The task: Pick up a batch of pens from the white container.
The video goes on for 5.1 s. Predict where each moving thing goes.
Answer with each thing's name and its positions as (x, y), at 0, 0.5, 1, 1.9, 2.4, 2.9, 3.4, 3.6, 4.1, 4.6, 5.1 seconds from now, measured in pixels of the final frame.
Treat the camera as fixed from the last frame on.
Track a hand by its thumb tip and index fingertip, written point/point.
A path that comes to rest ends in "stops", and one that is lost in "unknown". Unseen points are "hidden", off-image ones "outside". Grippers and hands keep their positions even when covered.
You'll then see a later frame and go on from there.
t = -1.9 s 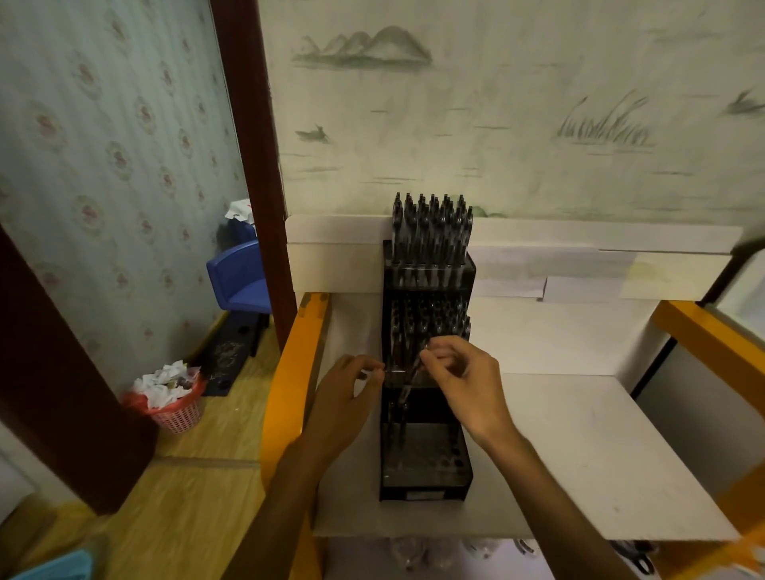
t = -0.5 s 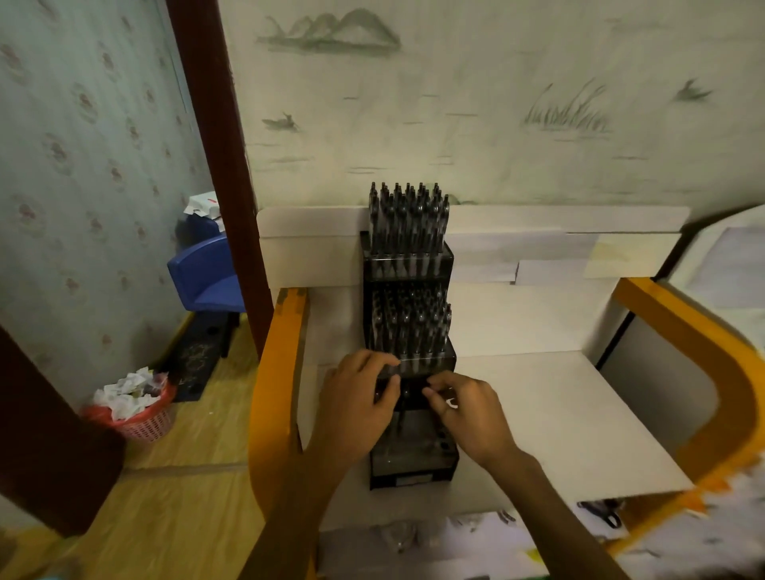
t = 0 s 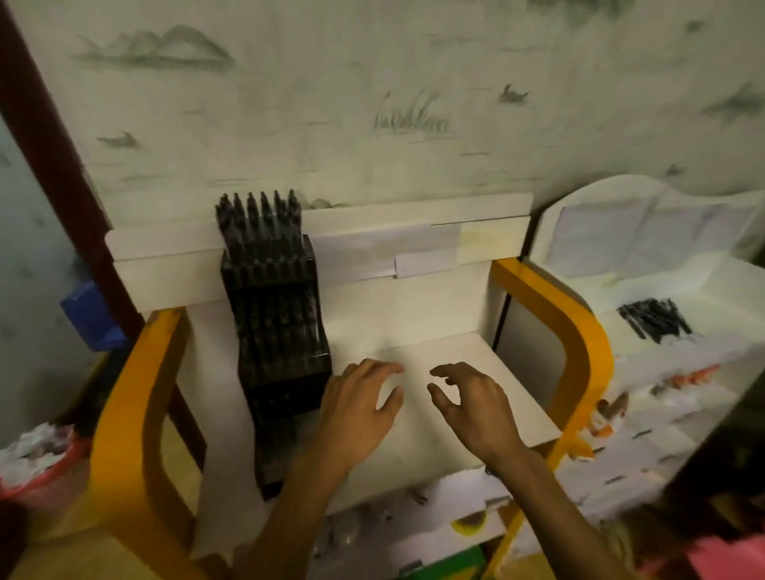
left hand: (402, 383)/(403, 363) (634, 383)/(627, 369) (724, 363)/(713, 346) (686, 302)/(676, 294) (659, 301)/(648, 300) (640, 312)/(634, 306) (651, 305)/(628, 300) (648, 307)/(629, 299) (634, 322)/(626, 321) (647, 319)/(622, 321) (646, 322)/(622, 322)
right hand: (428, 385)/(430, 370) (648, 391)/(640, 375) (744, 383)/(734, 368) (709, 317)/(702, 311) (687, 299)/(677, 294) (684, 294)/(675, 291) (686, 293)/(677, 291) (689, 293)/(679, 291) (683, 294)/(677, 295) stops

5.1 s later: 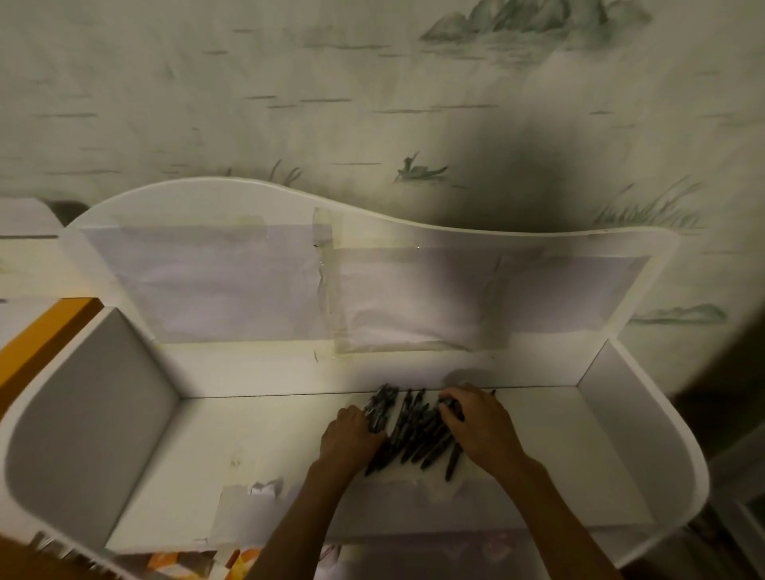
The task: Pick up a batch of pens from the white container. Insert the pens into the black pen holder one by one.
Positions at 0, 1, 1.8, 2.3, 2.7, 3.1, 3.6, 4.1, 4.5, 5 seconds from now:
bunch of black pens: (378, 408) (359, 393) (325, 396) (328, 396) (318, 389) (245, 375) outside outside outside outside
left hand: (386, 430)/(361, 418) (368, 418)/(363, 406) (351, 393)/(350, 406) (348, 390)/(351, 401) (333, 382)/(340, 412) (275, 376)/(265, 410) outside outside outside outside
right hand: (441, 400)/(439, 393) (430, 399)/(429, 400) (423, 400)/(421, 397) (422, 403)/(420, 399) (405, 394)/(403, 393) (312, 378)/(312, 371) outside outside outside outside

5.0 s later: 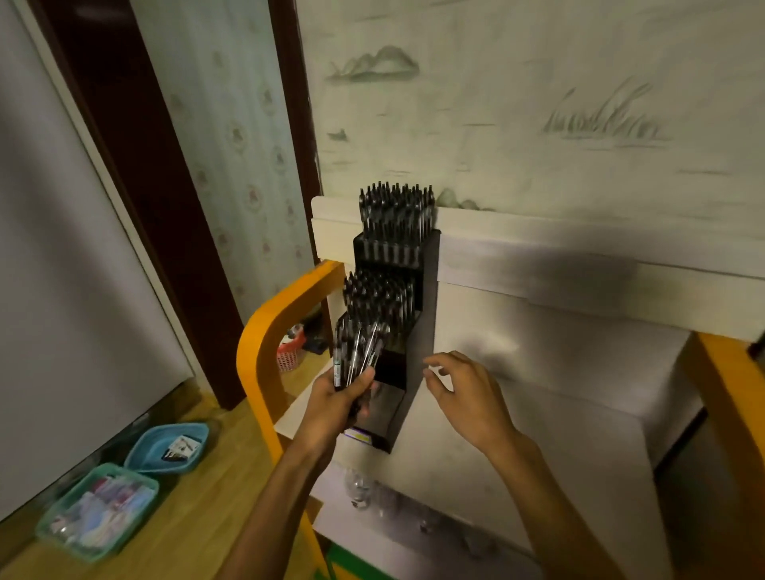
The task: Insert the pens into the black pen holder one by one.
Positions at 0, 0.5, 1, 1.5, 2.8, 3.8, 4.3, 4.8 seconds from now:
bunch of black pens: (356, 356) (339, 335) (335, 330) (317, 325) (325, 325) (326, 325) (322, 321) (332, 323)
black gel pen: hidden hidden (354, 333) (370, 334) (366, 375) hidden hidden hidden
black gel pen: hidden hidden hidden hidden hidden (380, 352) (379, 363) (380, 380)
left hand: (373, 368)/(374, 383) (346, 341)/(354, 356) (340, 339)/(346, 347) (324, 332)/(330, 337) (328, 334)/(335, 337) (327, 337)/(336, 336) (324, 331)/(332, 336) (329, 334)/(339, 343)
right hand: (426, 371)/(422, 361) (385, 343)/(384, 336) (361, 325)/(356, 323) (382, 326)/(383, 324) (374, 366)/(377, 364) (385, 342)/(390, 337) (381, 352)/(386, 350) (383, 368)/(383, 374)

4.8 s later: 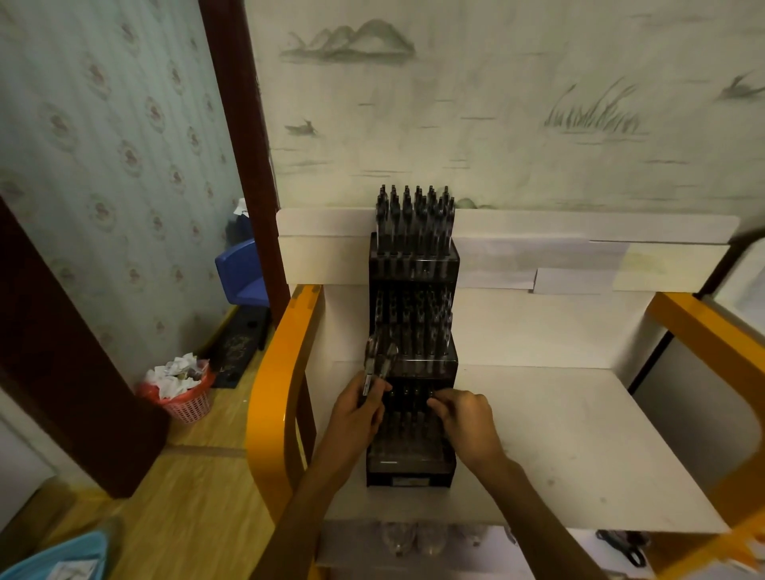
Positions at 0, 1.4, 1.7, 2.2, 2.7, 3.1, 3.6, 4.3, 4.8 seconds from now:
bunch of black pens: (377, 366) (360, 362) (365, 364) (366, 369) (373, 376) (370, 384) hidden hidden hidden
black gel pen: hidden (450, 391) (446, 397) (443, 412) hidden hidden hidden hidden hidden
black gel pen: hidden hidden hidden hidden hidden (383, 374) (388, 388) (378, 416) (377, 423)
left hand: (380, 380)/(392, 388) (366, 378)/(378, 385) (369, 380)/(381, 385) (368, 386)/(378, 395) (373, 393)/(371, 401) (374, 396)/(373, 402) (344, 381)/(355, 381) stops
right hand: (429, 398)/(428, 404) (448, 379)/(450, 369) (444, 385)/(446, 376) (443, 400)/(445, 408) (417, 367)/(416, 371) (392, 362)/(392, 359) (397, 372)/(396, 360) (380, 405)/(382, 412) (376, 412)/(373, 413)

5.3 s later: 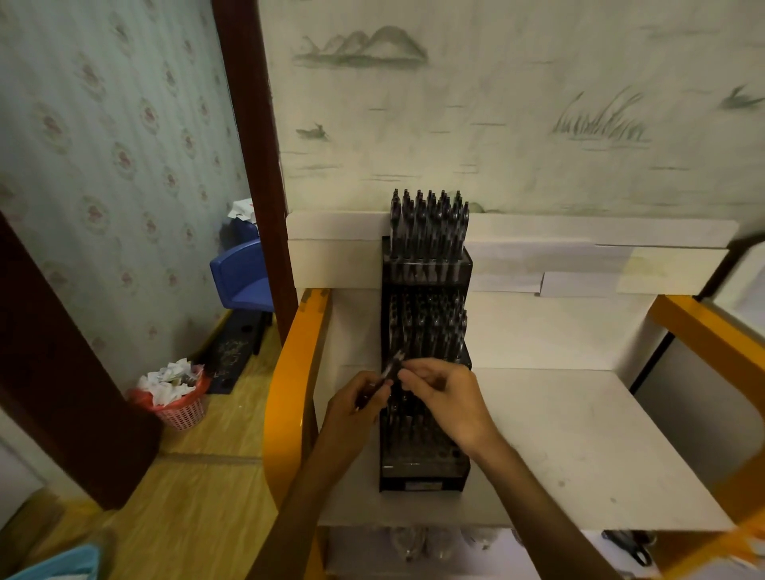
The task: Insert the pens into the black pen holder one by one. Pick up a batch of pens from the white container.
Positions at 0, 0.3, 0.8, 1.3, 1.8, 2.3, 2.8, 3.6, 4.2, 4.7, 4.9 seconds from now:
black gel pen: (386, 373) (397, 377) (415, 395) (405, 412) hidden hidden hidden hidden hidden hidden hidden
left hand: (385, 387)/(391, 386) (394, 389)/(403, 387) (392, 388)/(391, 370) (388, 392)/(389, 375) (404, 396)/(403, 379) (566, 418)/(565, 394) outside outside outside outside outside
right hand: (403, 375)/(399, 363) (414, 365)/(409, 360) (418, 380)/(418, 373) (408, 398)/(406, 398) (422, 412)/(420, 408) (583, 418)/(584, 402) outside outside outside outside outside

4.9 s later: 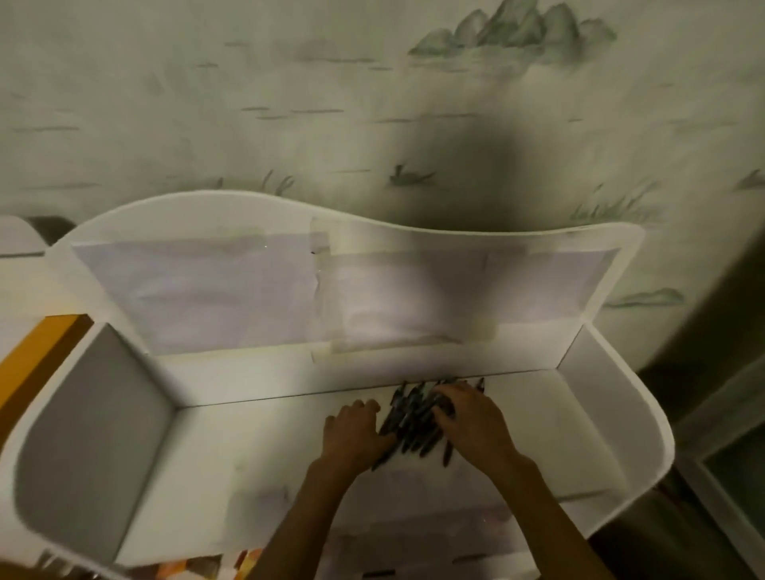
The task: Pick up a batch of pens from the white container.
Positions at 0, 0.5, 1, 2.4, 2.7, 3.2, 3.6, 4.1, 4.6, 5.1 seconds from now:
bunch of black pens: hidden (400, 409) (397, 406) (327, 372) (316, 368) (323, 373) (317, 369) (320, 371) (313, 370) (316, 362)
left hand: (398, 429)/(377, 404) (401, 430)/(378, 418) (394, 424)/(374, 407) (344, 389)/(340, 390) (334, 363)/(338, 377) (338, 371)/(341, 369) (347, 366)/(336, 384) (352, 373)/(340, 382) (343, 363)/(332, 387) (352, 363)/(335, 377)
right hand: (434, 405)/(432, 388) (439, 404)/(435, 389) (440, 394)/(436, 379) (402, 385)/(400, 374) (392, 384)/(389, 372) (395, 384)/(392, 372) stops

